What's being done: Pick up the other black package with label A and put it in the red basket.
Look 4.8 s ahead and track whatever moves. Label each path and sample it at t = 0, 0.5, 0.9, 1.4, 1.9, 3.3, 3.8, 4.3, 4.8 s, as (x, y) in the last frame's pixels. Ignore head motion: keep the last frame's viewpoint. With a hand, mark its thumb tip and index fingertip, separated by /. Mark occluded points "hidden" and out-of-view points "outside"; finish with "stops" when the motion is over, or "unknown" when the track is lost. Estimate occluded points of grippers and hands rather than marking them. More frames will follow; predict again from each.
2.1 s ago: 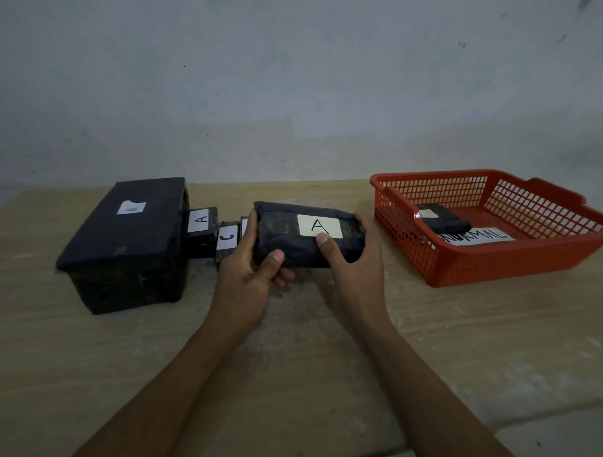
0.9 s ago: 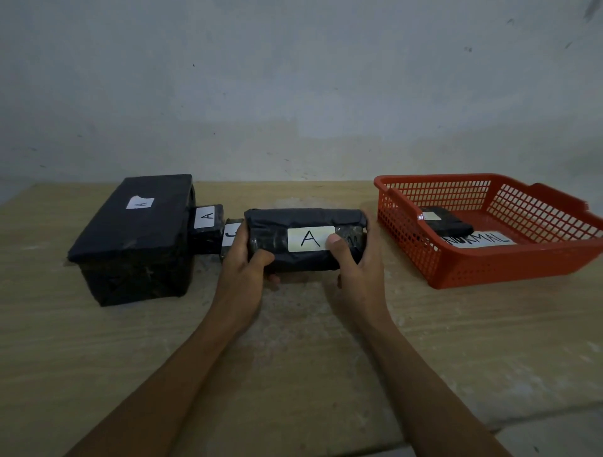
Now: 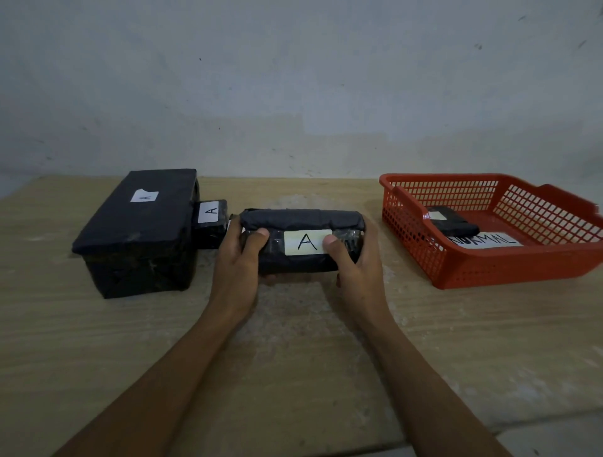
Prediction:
long black package labeled A: (301, 241) (300, 244) (301, 247) (293, 248) (284, 243) (311, 246) (311, 243) (310, 243) (306, 242)
left hand: (262, 228)/(268, 214) (266, 221)/(266, 213) (286, 235)/(261, 207) (277, 232)/(255, 215) (267, 225)/(245, 213) (275, 229)/(281, 222) (279, 226)/(275, 216) (284, 232)/(273, 216) (298, 240)/(268, 211)
right hand: (328, 238)/(346, 211) (327, 237)/(345, 212) (324, 245)/(338, 225) (337, 231)/(329, 220) (316, 235)/(321, 214) (359, 242)/(346, 239) (347, 231)/(343, 223) (337, 230)/(340, 231) (313, 240)/(341, 225)

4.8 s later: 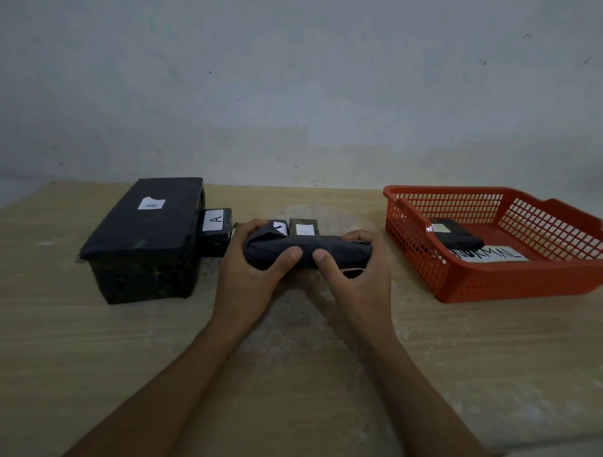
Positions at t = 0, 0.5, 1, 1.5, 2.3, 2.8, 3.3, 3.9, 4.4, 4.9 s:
left hand: (300, 251)/(272, 222) (297, 251)/(275, 221) (292, 254)/(290, 229) (300, 257)/(290, 230) (279, 253)/(284, 236) (281, 251)/(282, 233) (289, 253)/(282, 232) (299, 257)/(273, 221) (287, 253)/(274, 221) (285, 252)/(273, 222)
right hand: (316, 251)/(343, 236) (342, 246)/(355, 227) (348, 266)/(368, 224) (342, 253)/(367, 218) (343, 258)/(355, 220) (344, 260)/(354, 222) (332, 259)/(347, 225) (322, 260)/(345, 225) (324, 257)/(344, 225) (345, 257)/(344, 225)

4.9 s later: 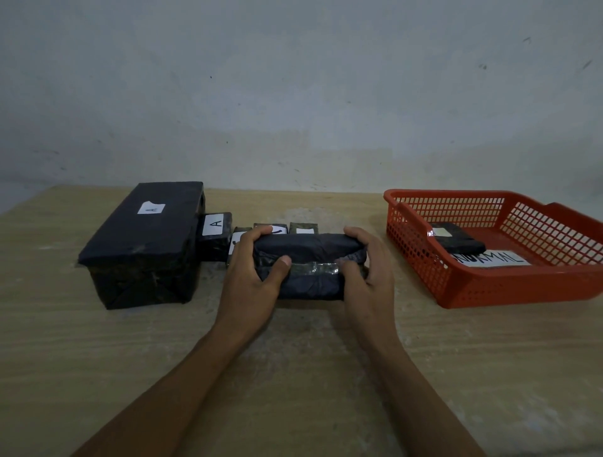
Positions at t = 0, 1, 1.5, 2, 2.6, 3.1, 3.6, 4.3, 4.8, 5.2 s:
long black package labeled A: (310, 267) (310, 270) (310, 272) (307, 280) (309, 287) (310, 284) (307, 277) (311, 258) (306, 258) (316, 256)
left hand: (285, 256)/(273, 227) (269, 247)/(282, 230) (291, 253)/(279, 234) (272, 244)/(279, 250) (308, 265)/(299, 251) (308, 262)/(296, 250) (314, 263)/(293, 249) (277, 241)/(264, 221) (278, 242)/(261, 226) (260, 238)/(275, 227)
right hand: (345, 262)/(344, 230) (332, 254)/(344, 233) (327, 255)/(344, 238) (333, 253)/(340, 241) (339, 252)/(335, 246) (360, 245)/(340, 247) (342, 241)/(333, 247) (363, 250)/(353, 241) (362, 238)/(338, 236) (368, 249)/(348, 245)

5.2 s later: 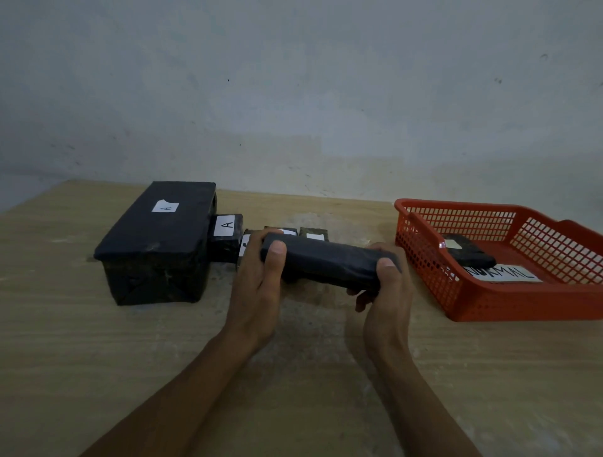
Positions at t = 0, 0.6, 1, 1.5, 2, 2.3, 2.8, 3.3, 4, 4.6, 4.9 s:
long black package labeled A: (329, 263) (320, 260) (315, 261) (316, 264) (319, 263) (316, 262) (320, 262) (324, 267) (336, 260) (327, 270) (330, 269)
left hand: (275, 242)/(289, 231) (260, 235)/(286, 233) (256, 240)/(276, 232) (257, 245)/(278, 239) (289, 241)/(284, 235) (284, 243)/(281, 233) (305, 247)/(278, 232) (322, 263)/(289, 234) (278, 237)/(276, 222) (291, 248)/(278, 222) (294, 248)/(282, 216)
right hand: (383, 258)/(361, 253) (380, 251)/(353, 245) (367, 248)/(343, 246) (363, 251)/(345, 252) (367, 255)/(350, 254) (354, 247)/(347, 246) (351, 255)/(352, 251) (348, 260)/(358, 248) (382, 261)/(378, 241) (364, 256)/(377, 234) (364, 255)/(376, 239)

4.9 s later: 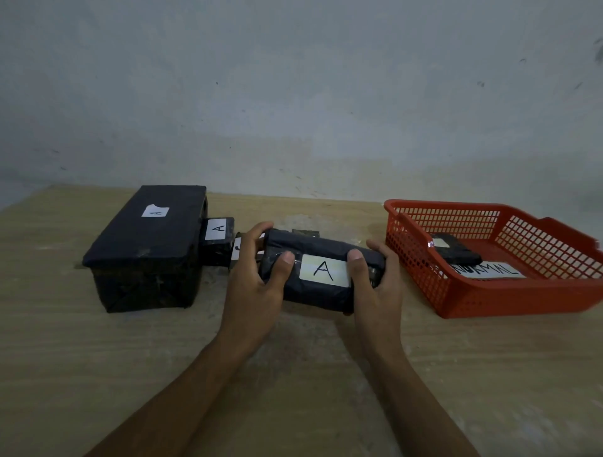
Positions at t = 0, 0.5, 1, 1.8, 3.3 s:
left hand: (286, 250)/(275, 219) (287, 248)/(272, 219) (303, 254)/(283, 221) (331, 284)/(288, 227) (266, 246)/(276, 243)
right hand: (355, 255)/(367, 240) (359, 258)/(364, 246) (373, 265)/(366, 231) (352, 272)/(351, 229) (360, 264)/(378, 232)

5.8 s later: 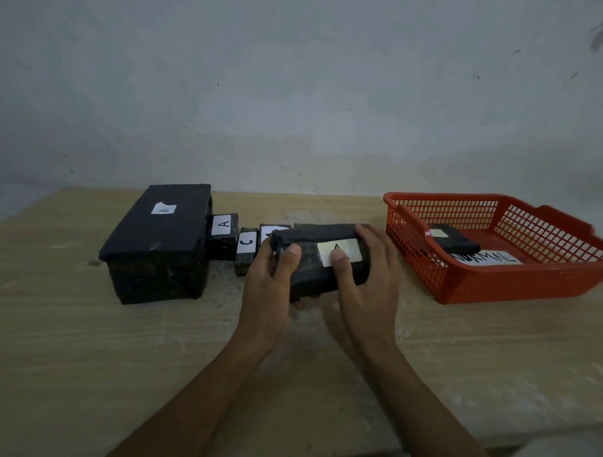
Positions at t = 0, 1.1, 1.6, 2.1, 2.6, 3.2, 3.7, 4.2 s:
long black package labeled A: (322, 258) (492, 213) (519, 212) (477, 249) (467, 260) (465, 258) (478, 256) (478, 256)
left hand: (295, 247)/(300, 236) (391, 271)/(381, 244) (442, 248)/(434, 221) (455, 258)/(447, 243) (458, 259)/(452, 243) (460, 259)/(454, 245) (449, 263)/(433, 225) (335, 259)/(330, 235)
right hand: (338, 248)/(362, 220) (496, 230)/(549, 199) (525, 218)/(559, 194) (489, 232)/(505, 236) (483, 253)/(501, 256) (460, 256)/(466, 251) (477, 215)/(473, 209) (359, 242)/(352, 239)

